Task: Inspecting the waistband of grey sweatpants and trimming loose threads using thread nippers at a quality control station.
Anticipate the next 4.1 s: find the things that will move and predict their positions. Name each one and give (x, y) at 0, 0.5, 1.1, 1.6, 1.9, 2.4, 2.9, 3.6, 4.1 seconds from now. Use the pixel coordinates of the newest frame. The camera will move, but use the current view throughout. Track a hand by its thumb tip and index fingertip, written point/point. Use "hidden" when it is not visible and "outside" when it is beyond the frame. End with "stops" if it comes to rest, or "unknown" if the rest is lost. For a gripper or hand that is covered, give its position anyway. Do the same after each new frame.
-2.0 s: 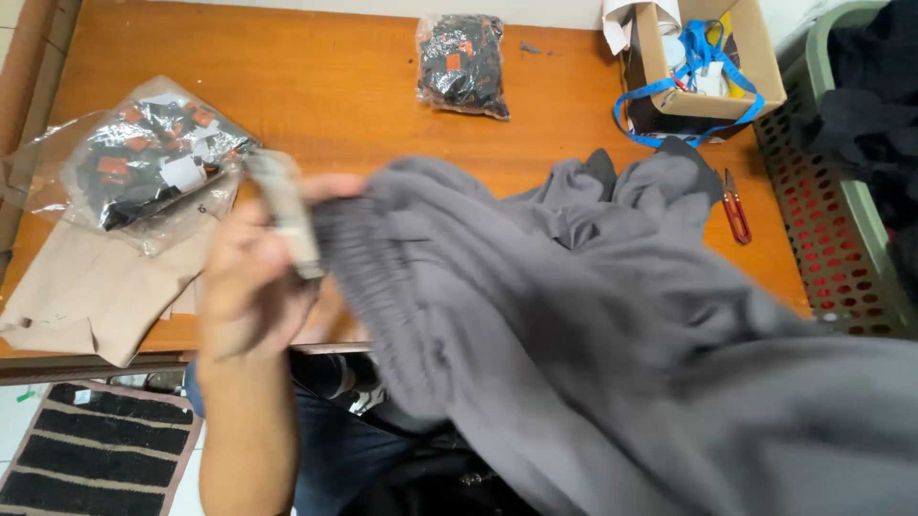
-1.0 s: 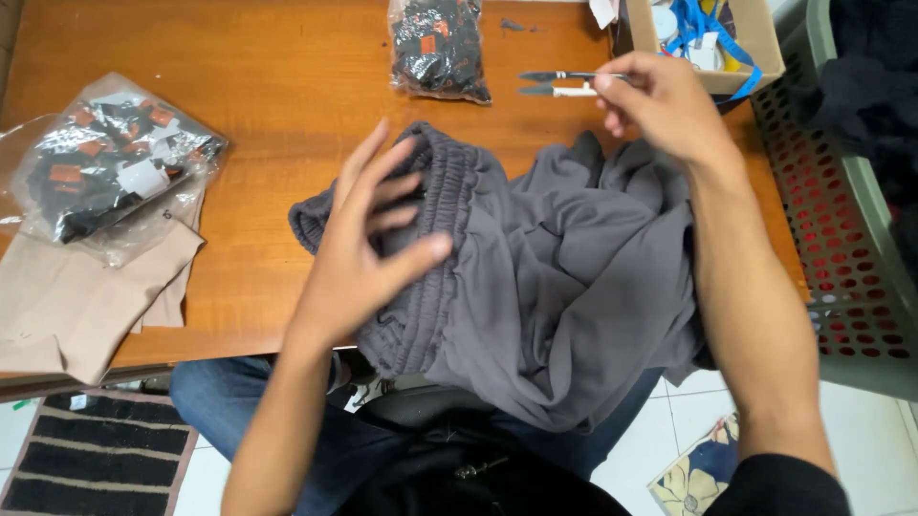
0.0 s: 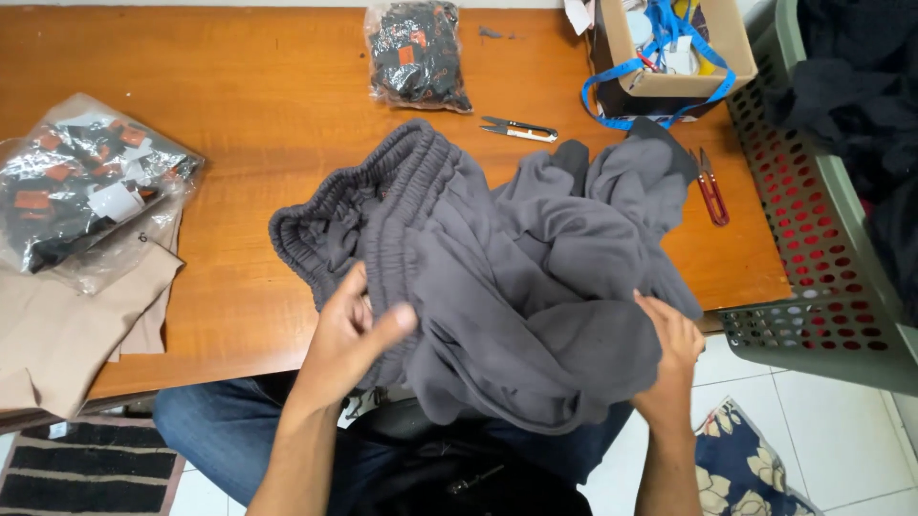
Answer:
grey sweatpants: (502, 280) (532, 295) (675, 404) (680, 410) (491, 287) (508, 255) (489, 244) (484, 241) (480, 238)
left hand: (413, 316)/(402, 260) (428, 379)/(397, 378) (547, 502)/(583, 459) (564, 510)/(574, 489) (379, 318)/(413, 308) (289, 114)/(297, 132) (364, 148)/(372, 95) (395, 206)/(419, 161) (389, 162)/(395, 172)
right hand: (597, 341)/(638, 285) (658, 401)/(703, 349) (832, 468)/(869, 435) (883, 447)/outside (692, 276)/(735, 215) (440, 279)/(440, 247) (495, 150)/(486, 125) (502, 154)/(470, 117) (491, 156)/(472, 107)

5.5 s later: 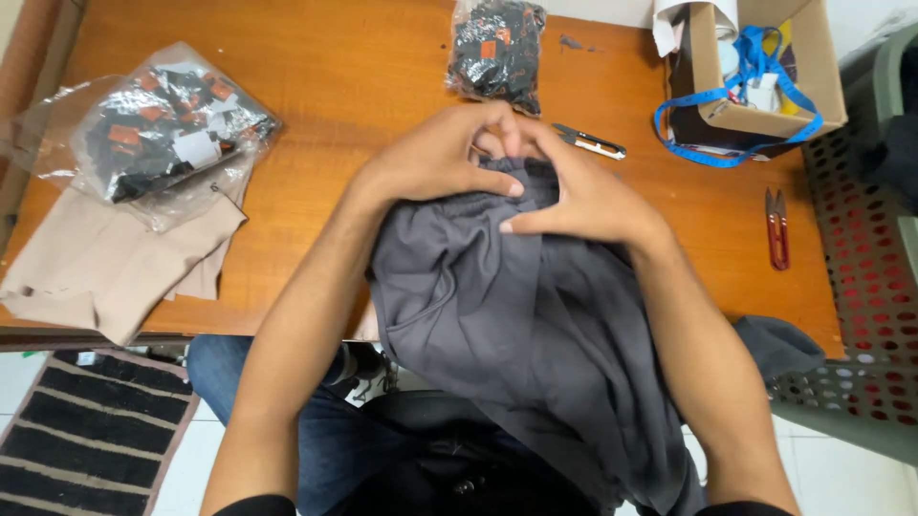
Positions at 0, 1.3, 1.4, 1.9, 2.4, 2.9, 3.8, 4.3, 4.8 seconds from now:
grey sweatpants: (531, 322) (532, 298) (529, 293) (520, 287) (523, 293) (523, 297) (516, 279) (518, 289) (519, 287)
black and white thread nippers: (590, 142) (590, 142) (590, 142) (590, 142) (590, 142) (590, 142) (604, 106) (577, 163) (580, 149)
left hand: (518, 192)/(512, 162) (526, 198)/(506, 172) (496, 192)/(480, 179) (473, 190)/(467, 177) (507, 185)/(508, 187) (511, 191)/(517, 192) (513, 184)/(519, 188) (519, 182)/(525, 175) (523, 169)/(529, 163)
right hand: (510, 225)/(521, 148) (558, 135)/(547, 165) (569, 160)/(569, 189) (598, 177)/(606, 180) (525, 184)/(517, 187) (527, 186)/(519, 192) (588, 117)/(593, 112) (535, 186)/(533, 173) (544, 169)/(534, 163)

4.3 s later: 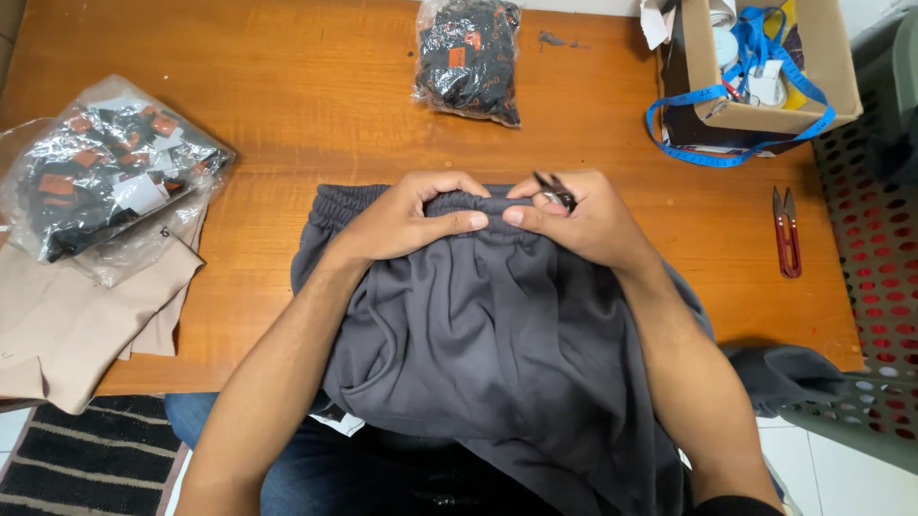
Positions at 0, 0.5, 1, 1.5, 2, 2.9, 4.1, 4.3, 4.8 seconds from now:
black and white thread nippers: (555, 191) (559, 173) (548, 179) (556, 178) (553, 174) (543, 180) (562, 213) stops
left hand: (489, 219)/(495, 210) (493, 203)/(498, 198) (494, 206)/(491, 194) (486, 208)/(492, 193) (495, 211)/(510, 181) (501, 206)/(512, 202) (500, 225)/(514, 230) stops
right hand: (510, 217)/(507, 202) (519, 196)/(509, 188) (506, 193)/(500, 189) (518, 195)/(510, 191) (524, 193)/(515, 192) (519, 185)/(502, 188) (524, 233)/(522, 207) stops

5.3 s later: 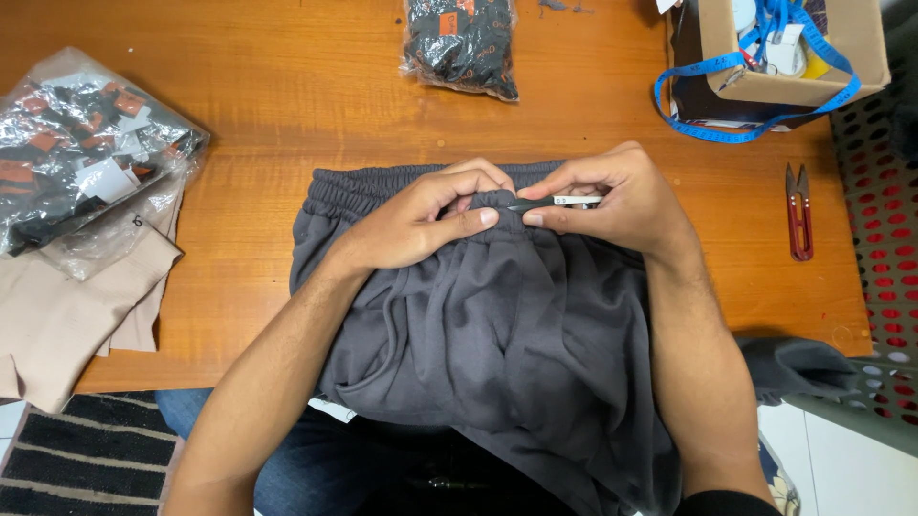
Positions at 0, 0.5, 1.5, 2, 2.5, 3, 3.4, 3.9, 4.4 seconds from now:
grey sweatpants: (488, 330) (489, 330) (491, 331) (490, 330) (495, 331) (494, 326) (496, 328) (499, 323) (513, 309)
black and white thread nippers: (561, 202) (583, 189) (582, 167) (581, 164) (599, 150) (582, 162) (603, 151) (622, 137) (717, 111)
left hand: (498, 215)/(506, 218) (496, 214)/(504, 219) (505, 258)/(506, 211) (440, 130)/(462, 136) (502, 244)/(499, 194) (504, 219)/(499, 212) (485, 240)/(468, 233) (449, 242)/(414, 227) (418, 239)/(384, 228)
right hand: (527, 218)/(524, 193) (545, 207)/(544, 179) (546, 197)/(549, 177) (546, 190)/(553, 180) (560, 177)/(566, 158) (530, 193)/(535, 157) (564, 178)/(569, 166) (587, 160)/(593, 151) (677, 125)/(679, 126)

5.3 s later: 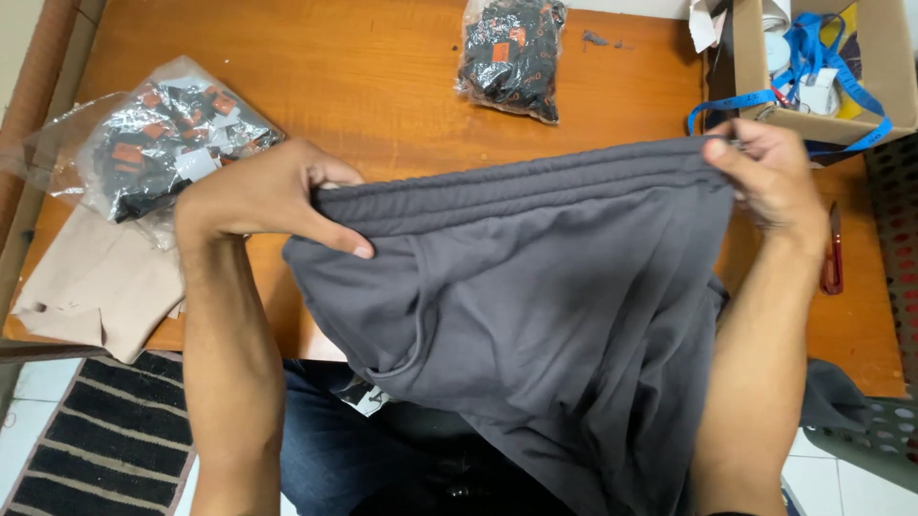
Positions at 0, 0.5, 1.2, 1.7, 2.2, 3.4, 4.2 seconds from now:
grey sweatpants: (538, 308) (550, 330) (545, 359) (535, 348) (526, 367) (510, 370) (523, 370)
black and white thread nippers: (729, 140) (639, 143) (645, 146) stops
left hand: (370, 251)/(370, 234) (481, 223)/(486, 235) (539, 242)/(472, 232) (358, 313)/(349, 291) (460, 295)/(442, 265) (503, 240)/(515, 245) (503, 254)/(524, 250)
right hand: (701, 143)/(702, 149) (619, 152)/(630, 135) (610, 134)/(588, 128) (598, 223)/(653, 225) (556, 249)/(584, 240) (511, 302)/(512, 287) (603, 228)/(602, 185)

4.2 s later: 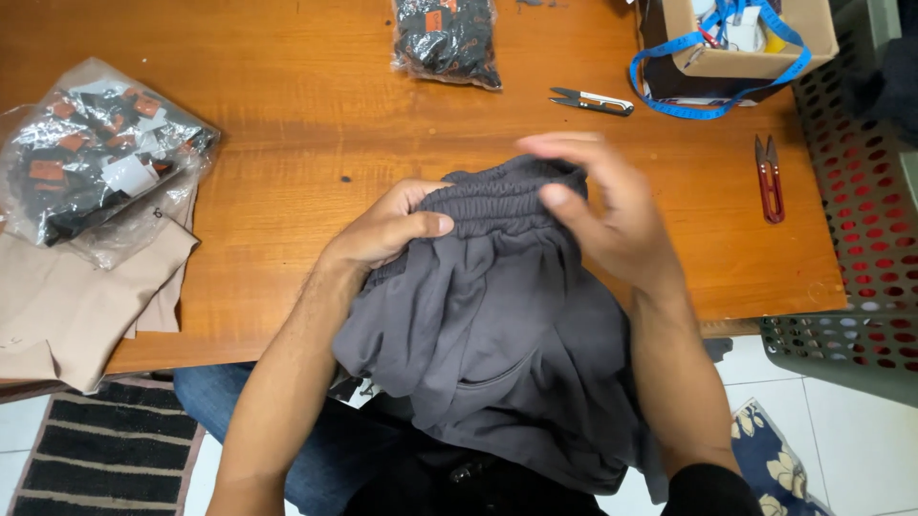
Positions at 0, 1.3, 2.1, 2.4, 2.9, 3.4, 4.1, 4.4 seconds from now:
grey sweatpants: (495, 330) (520, 347) (532, 325) (530, 323) (532, 330) (528, 333) (526, 362) (523, 365)
left hand: (460, 219)/(480, 213) (473, 284)/(479, 251) (360, 321)/(308, 284) (333, 344)/(288, 310) (331, 277)/(267, 300) (357, 262)/(348, 266) (454, 292)/(446, 268) (437, 324)/(430, 286)
right hand: (550, 177)/(544, 135) (491, 288)/(474, 220) (638, 242)/(675, 222) (685, 232)/(720, 218) (673, 242)/(717, 222) (638, 248)/(683, 232) (509, 309)/(473, 251) (544, 303)/(492, 266)

